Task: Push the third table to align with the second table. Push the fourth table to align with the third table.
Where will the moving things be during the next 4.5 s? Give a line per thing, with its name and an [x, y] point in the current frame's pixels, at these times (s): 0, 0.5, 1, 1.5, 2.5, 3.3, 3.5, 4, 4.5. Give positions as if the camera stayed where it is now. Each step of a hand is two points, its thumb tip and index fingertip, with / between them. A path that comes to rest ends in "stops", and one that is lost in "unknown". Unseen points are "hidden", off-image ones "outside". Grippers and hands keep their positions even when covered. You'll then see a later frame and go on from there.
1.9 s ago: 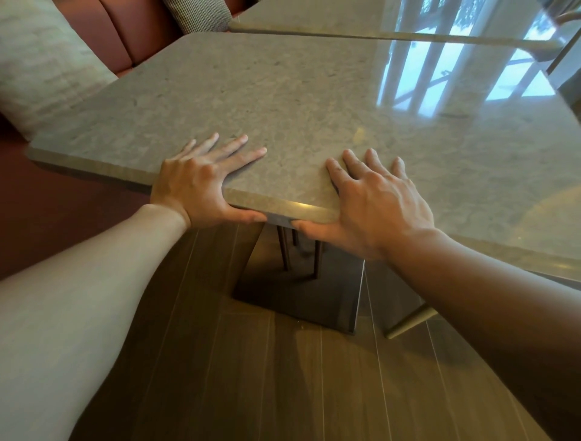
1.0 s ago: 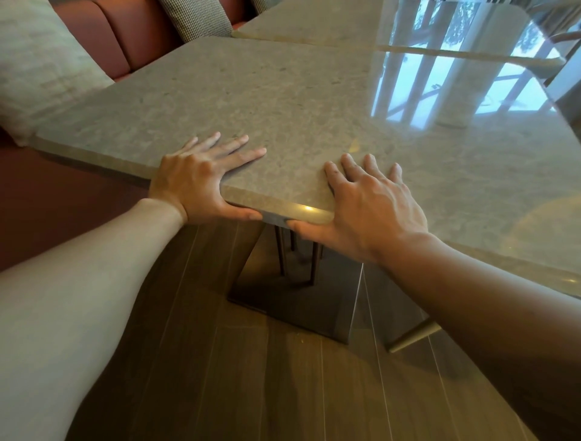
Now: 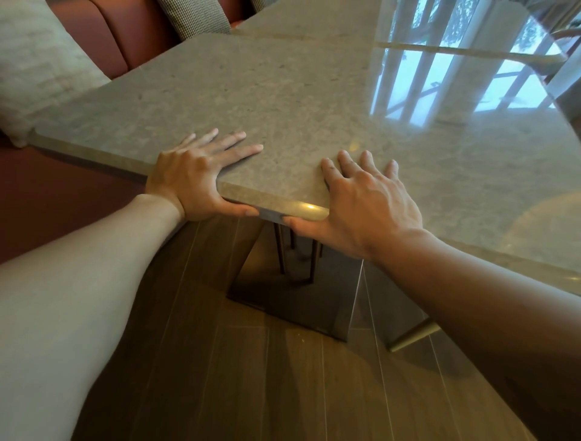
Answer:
grey marble-top table: [310, 125] [313, 126] [325, 113] [332, 113] [349, 108] stops
left hand: [263, 210]/[261, 145] [259, 205]/[262, 141] [499, 188]/[487, 153] [489, 183]/[487, 146] unknown
right hand: [282, 219]/[326, 163] [283, 217]/[325, 163] [495, 193]/[505, 153] [494, 191]/[498, 156] unknown

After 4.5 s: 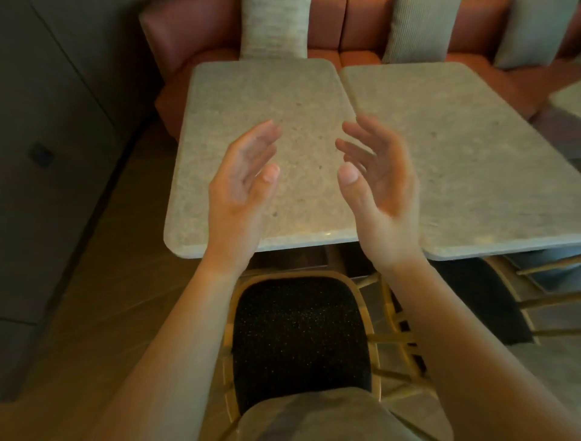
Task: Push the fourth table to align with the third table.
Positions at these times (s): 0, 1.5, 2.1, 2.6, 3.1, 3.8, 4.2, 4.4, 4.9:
grey marble-top table: [277, 141] [278, 159] [280, 161] [280, 173] [284, 183] [286, 188] [288, 188] [288, 189] [289, 178]
left hand: [276, 157]/[270, 125] [256, 223]/[256, 222] [259, 224]/[259, 224] [259, 237]/[259, 236] [260, 248]/[261, 247] [259, 254]/[260, 251] [259, 254]/[257, 252] [258, 254]/[256, 252] [302, 265]/[301, 269]
right hand: [339, 162]/[357, 129] [341, 213]/[339, 219] [341, 214]/[342, 224] [344, 227]/[344, 236] [347, 238]/[347, 246] [349, 242]/[347, 248] [349, 243]/[347, 248] [349, 244]/[346, 248] [365, 267]/[349, 274]

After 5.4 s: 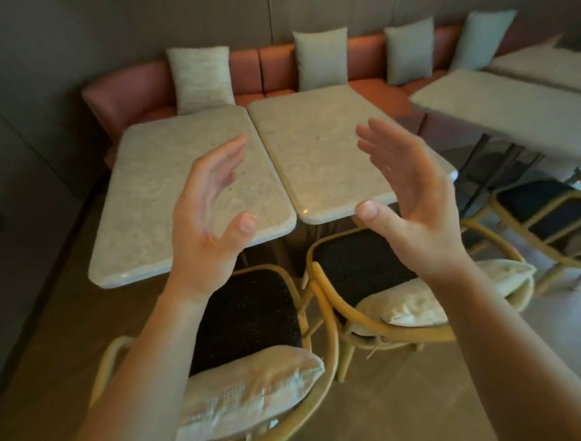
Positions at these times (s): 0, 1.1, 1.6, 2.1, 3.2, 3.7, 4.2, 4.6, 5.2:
grey marble-top table: [508, 109] [508, 109] [508, 109] [508, 109] [516, 124] [515, 121] [516, 117] stops
left hand: [255, 197]/[249, 143] outside outside outside [556, 149]/[550, 130] [555, 147]/[556, 128] [557, 145]/[558, 126] [558, 143]/[557, 125] [550, 139]/[551, 122]
right hand: [350, 192]/[366, 130] outside outside outside [550, 148]/[566, 135] [549, 149]/[566, 134] [551, 146]/[567, 132] [550, 146]/[567, 132] [542, 142]/[561, 129]

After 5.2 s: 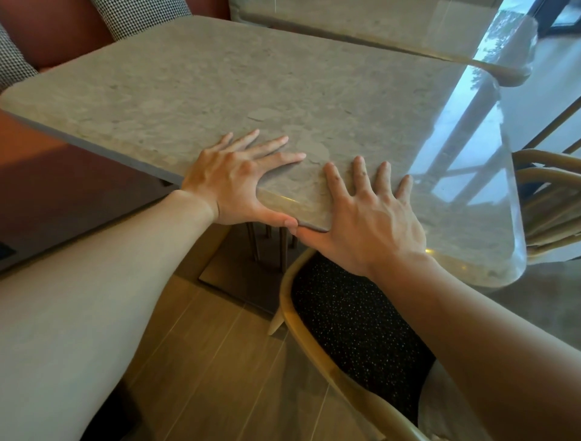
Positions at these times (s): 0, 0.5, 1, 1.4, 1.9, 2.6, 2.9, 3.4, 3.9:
grey marble-top table: [286, 111] [278, 98] [275, 96] [272, 94] [264, 83] [260, 73] [271, 64] [280, 84] [280, 84]
left hand: [301, 218]/[306, 146] [280, 200]/[291, 135] [268, 194]/[281, 133] [263, 190]/[275, 132] [247, 179]/[265, 121] [241, 171]/[262, 119] [261, 103]/[256, 89] [265, 117]/[258, 98] [263, 107]/[261, 97]
right hand: [286, 224]/[331, 161] [265, 204]/[313, 148] [254, 195]/[303, 142] [248, 190]/[297, 138] [235, 174]/[285, 127] [232, 171]/[282, 128] [265, 122]/[291, 101] stops

